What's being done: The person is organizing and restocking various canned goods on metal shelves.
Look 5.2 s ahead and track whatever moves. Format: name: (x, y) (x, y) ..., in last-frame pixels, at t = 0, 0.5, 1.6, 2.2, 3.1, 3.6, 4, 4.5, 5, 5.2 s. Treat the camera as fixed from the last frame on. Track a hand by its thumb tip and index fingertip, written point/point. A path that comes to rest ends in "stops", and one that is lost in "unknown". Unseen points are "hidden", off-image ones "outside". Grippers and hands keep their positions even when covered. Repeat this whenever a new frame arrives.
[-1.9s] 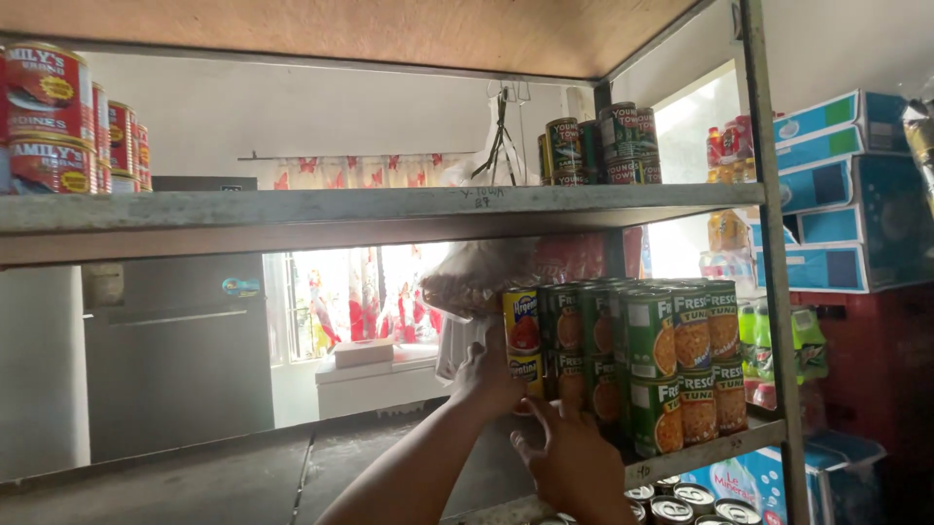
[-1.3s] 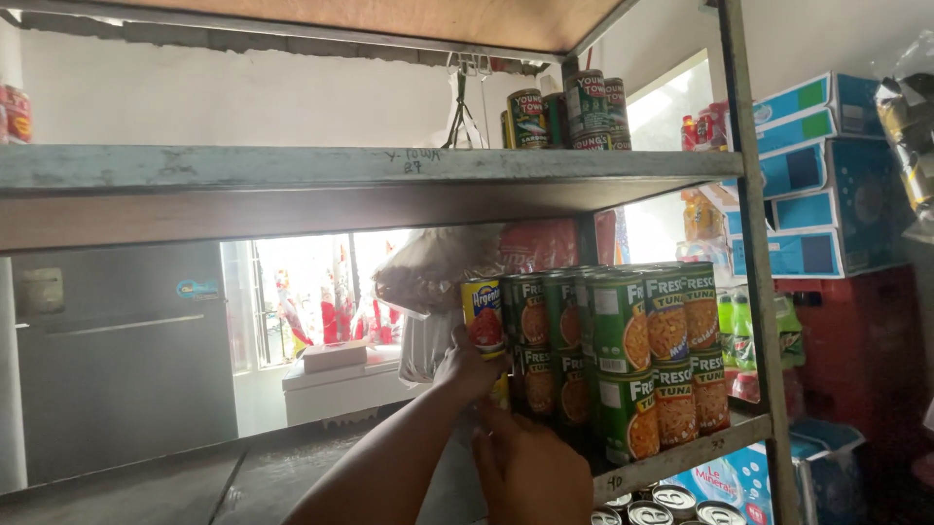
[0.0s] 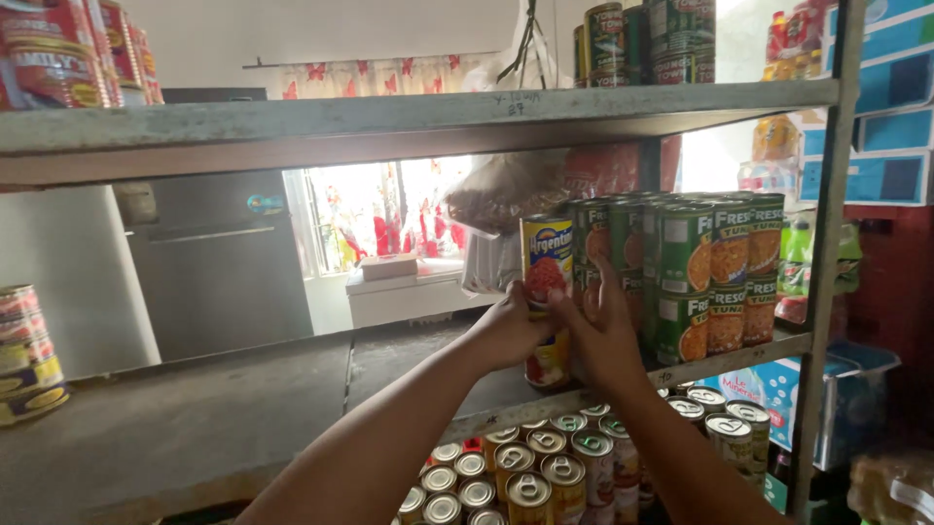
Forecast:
yellow Argentina corned beef can: (547, 260) (543, 268) outside outside outside outside outside outside stops
yellow Argentina corned beef can: (547, 350) (480, 351) outside outside outside outside outside outside outside outside
left hand: (560, 320)/(524, 295) (494, 343)/(460, 291) outside outside outside outside outside outside outside outside
right hand: (558, 297)/(590, 250) (501, 309)/(538, 251) outside outside outside outside outside outside outside outside

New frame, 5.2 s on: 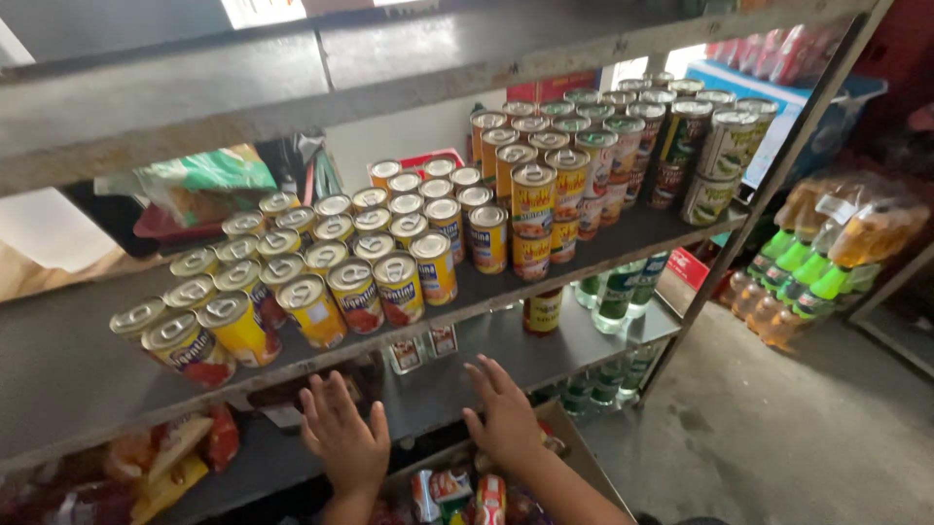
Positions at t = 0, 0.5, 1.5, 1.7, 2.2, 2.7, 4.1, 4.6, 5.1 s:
small red and yellow Lucky 7 can: hidden hidden (496, 499) (495, 503) (499, 465) (530, 472) (538, 468) (521, 445) (514, 365)
small red and yellow Lucky 7 can: hidden hidden hidden hidden hidden hidden (499, 481) (477, 493) (431, 412)
left hand: (376, 403)/(332, 374) (448, 491)/(424, 466) (476, 496)/(489, 504) (477, 483)/(489, 494) (479, 478)/(486, 465) (487, 436)/(472, 418) (491, 493)/(491, 479) (493, 520)/(475, 475) (461, 441)/(408, 356)
right hand: (466, 412)/(471, 363) (538, 471)/(535, 441) (513, 509)/(485, 467) (510, 517)/(495, 478) (503, 457)/(499, 449) (521, 462)/(529, 460) (531, 458)/(536, 448) (519, 459)/(517, 427) (499, 407)/(522, 326)

